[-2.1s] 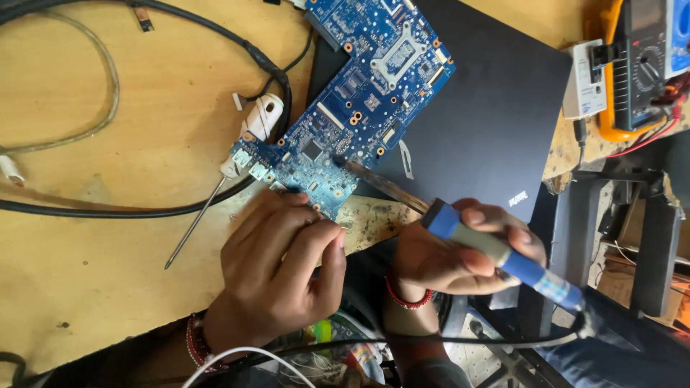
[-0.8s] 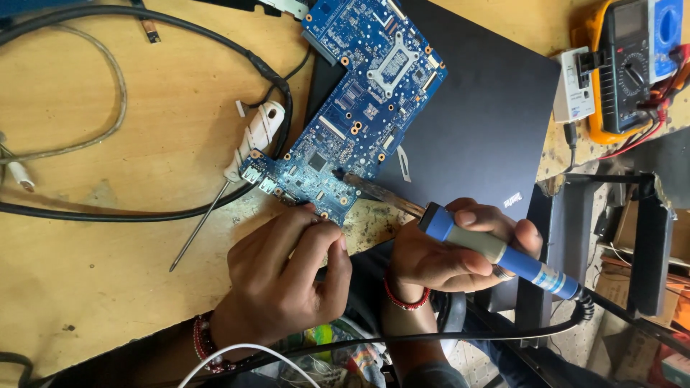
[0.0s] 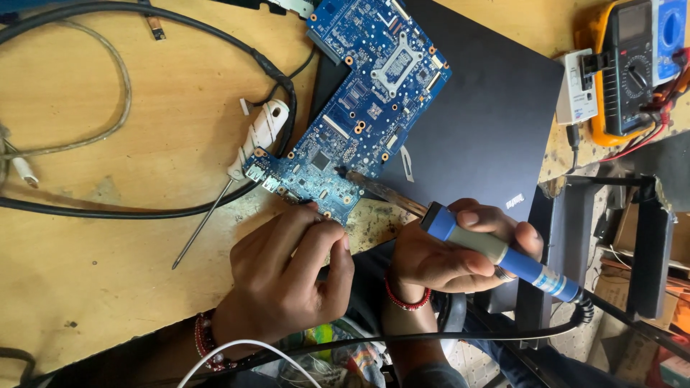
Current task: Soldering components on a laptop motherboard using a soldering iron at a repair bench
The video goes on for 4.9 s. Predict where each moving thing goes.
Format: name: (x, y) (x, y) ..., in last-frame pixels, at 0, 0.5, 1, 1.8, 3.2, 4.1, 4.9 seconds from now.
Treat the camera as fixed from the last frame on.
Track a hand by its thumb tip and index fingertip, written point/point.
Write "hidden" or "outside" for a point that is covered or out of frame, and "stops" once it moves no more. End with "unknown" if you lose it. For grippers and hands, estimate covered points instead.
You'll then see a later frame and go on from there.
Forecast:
left hand: (337, 236)/(338, 237) (338, 235)/(338, 236) (338, 234)/(340, 235) (337, 234)/(338, 235) (341, 238)/(341, 242) (314, 229)/(329, 213) (304, 244)/(307, 233)
right hand: (487, 264)/(525, 234) (488, 263)/(523, 235) (486, 273)/(517, 240) (486, 274)/(517, 246) (486, 262)/(514, 241) (480, 262)/(511, 248) (482, 265)/(510, 251)

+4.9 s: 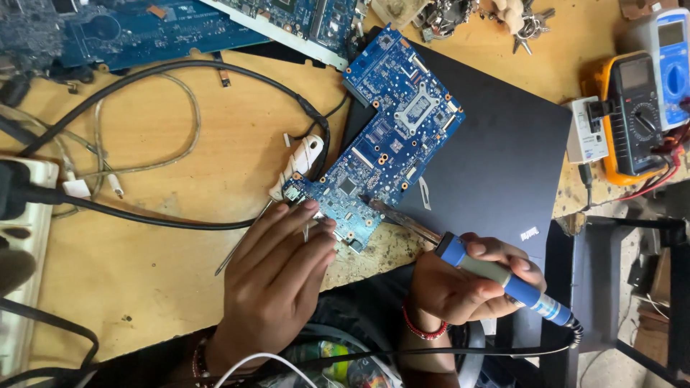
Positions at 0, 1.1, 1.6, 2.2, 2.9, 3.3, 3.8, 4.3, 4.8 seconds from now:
left hand: (334, 251)/(336, 243) (350, 251)/(330, 254) (353, 244)/(338, 244) (346, 243)/(336, 246) (343, 241)/(333, 247) stops
right hand: (494, 285)/(520, 273) (499, 292)/(535, 268) (490, 290)/(518, 274) (497, 291)/(523, 274) (499, 287)/(525, 267) (499, 289)/(522, 271) (494, 293)/(517, 281) stops

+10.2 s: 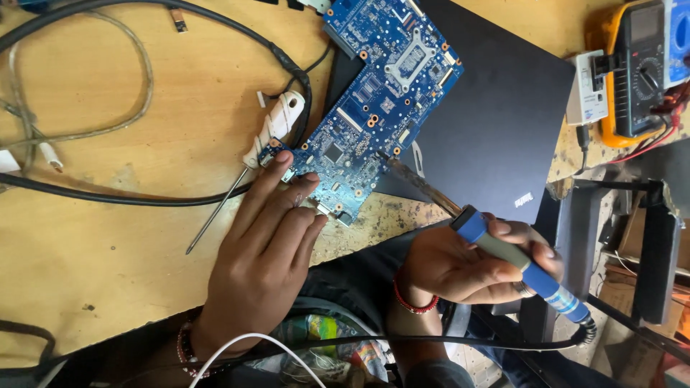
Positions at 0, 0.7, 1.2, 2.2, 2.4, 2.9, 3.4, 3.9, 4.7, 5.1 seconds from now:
blue and grey soldering iron: (485, 241) (484, 242) (484, 239) (460, 245) stops
right hand: (509, 272)/(545, 260) (510, 271)/(542, 257) (510, 268)/(543, 254) (489, 275)/(517, 258) (487, 268)/(515, 251) (482, 275)/(515, 263) stops

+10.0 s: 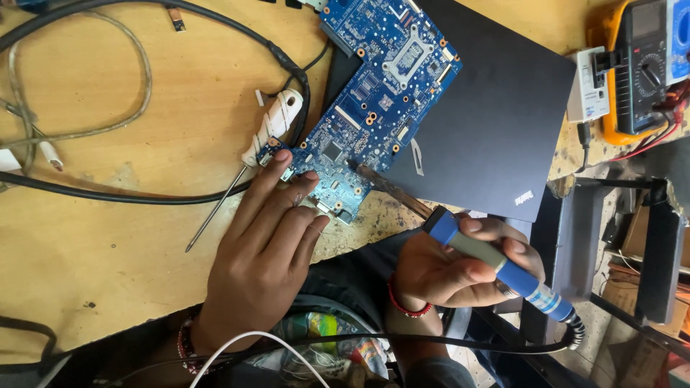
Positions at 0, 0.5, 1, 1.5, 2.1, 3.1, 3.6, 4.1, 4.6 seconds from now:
blue and grey soldering iron: (458, 241) (456, 240) (457, 241) (457, 242) (459, 241) (460, 240) (477, 244) (486, 239) (485, 238)
right hand: (486, 272)/(511, 255) (486, 272)/(510, 255) (485, 273)/(513, 257) (486, 276)/(514, 256) (488, 271)/(515, 253) (488, 270)/(515, 253) (506, 277)/(533, 261) (514, 267)/(544, 255) (510, 268)/(540, 253)

